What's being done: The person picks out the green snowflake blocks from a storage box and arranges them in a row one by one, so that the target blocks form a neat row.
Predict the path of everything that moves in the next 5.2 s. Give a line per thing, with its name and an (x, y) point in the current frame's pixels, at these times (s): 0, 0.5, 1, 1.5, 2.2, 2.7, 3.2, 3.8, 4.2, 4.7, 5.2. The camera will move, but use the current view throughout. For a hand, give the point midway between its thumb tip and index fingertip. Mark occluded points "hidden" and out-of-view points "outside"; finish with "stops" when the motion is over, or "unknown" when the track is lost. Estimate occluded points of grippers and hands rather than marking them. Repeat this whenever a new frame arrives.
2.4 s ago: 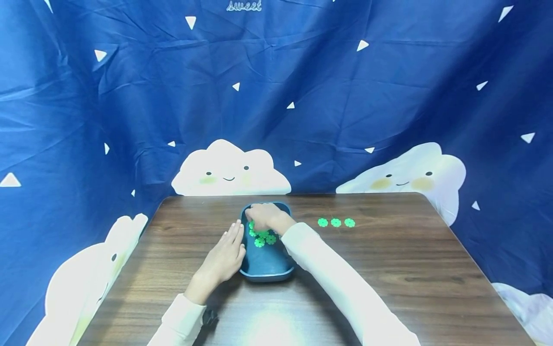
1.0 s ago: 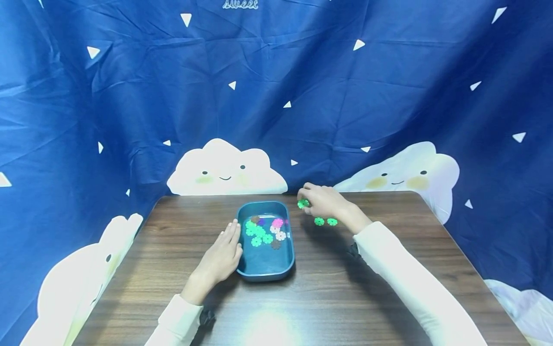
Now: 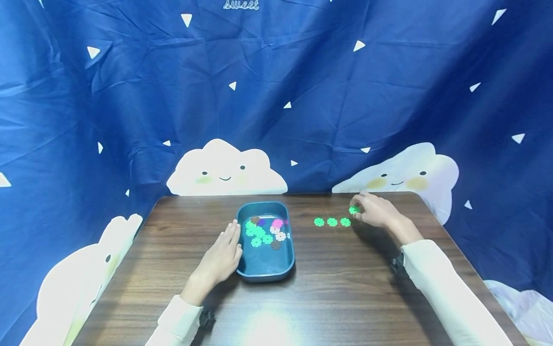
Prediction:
green snowflake block: (354, 210) (360, 220) stops
right hand: (358, 211) (365, 220) (365, 222) (363, 221) (323, 212) (282, 211) (261, 217) (260, 225) stops

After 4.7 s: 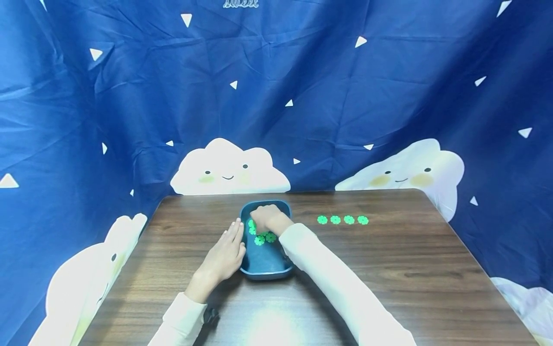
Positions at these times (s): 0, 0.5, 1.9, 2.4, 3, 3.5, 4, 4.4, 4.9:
green snowflake block: hidden hidden (270, 212) (290, 207) (323, 202) (352, 202) (372, 208) (378, 214) (378, 219)
right hand: (262, 226) (262, 225) (276, 214) (294, 207) (328, 203) (356, 203) (377, 209) (383, 215) (383, 219)

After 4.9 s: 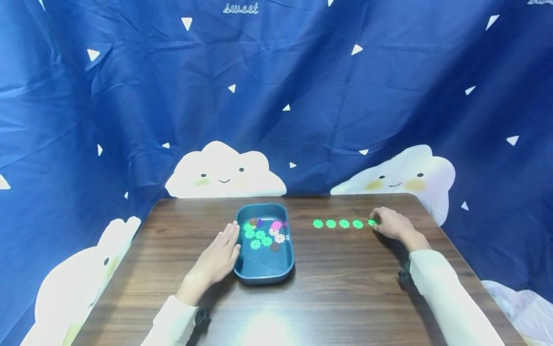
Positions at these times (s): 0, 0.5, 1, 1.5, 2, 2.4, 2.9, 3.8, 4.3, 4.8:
right hand: (377, 223) (376, 223) (376, 222) (368, 203) (318, 198) (278, 208) (251, 221) (253, 227) (257, 224) (258, 223)

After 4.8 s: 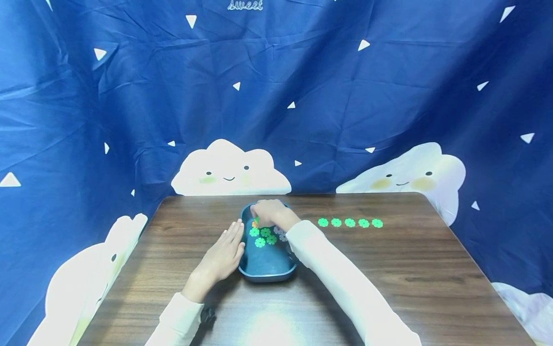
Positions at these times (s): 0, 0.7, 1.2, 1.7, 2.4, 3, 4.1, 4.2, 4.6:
green snowflake block: (256, 221) (284, 206) (305, 208) (320, 221) (325, 236) (325, 239) hidden hidden hidden
right hand: (263, 221) (288, 208) (309, 208) (325, 221) (331, 238) (332, 240) (279, 218) (272, 218) (258, 222)

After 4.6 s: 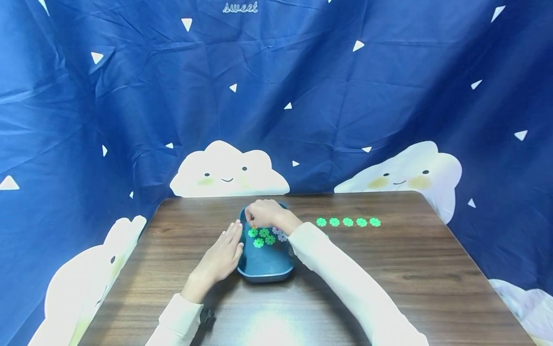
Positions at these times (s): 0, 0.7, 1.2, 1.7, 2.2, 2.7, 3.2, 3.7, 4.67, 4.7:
green snowflake block: (252, 233) (252, 233) (249, 232) (248, 233) (249, 220) (267, 213) (291, 211) (316, 213) (338, 232) (338, 232)
right hand: (256, 223) (258, 230) (255, 231) (252, 229) (254, 221) (272, 216) (296, 212) (321, 215) (344, 233) (344, 233)

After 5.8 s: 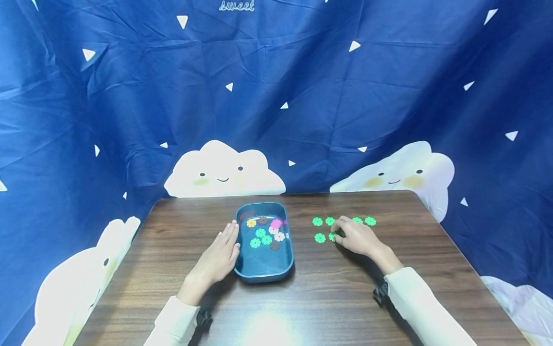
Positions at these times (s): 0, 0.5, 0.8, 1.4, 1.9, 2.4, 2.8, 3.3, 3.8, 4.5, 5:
green snowflake block: (260, 234) (260, 234) (260, 234) (260, 234) (260, 234) (261, 233) hidden hidden hidden hidden (269, 217)
right hand: (338, 234) (315, 217) (292, 214) (261, 216) (261, 227) (264, 228) (264, 229) (266, 229) (265, 230) (262, 223) (275, 218)

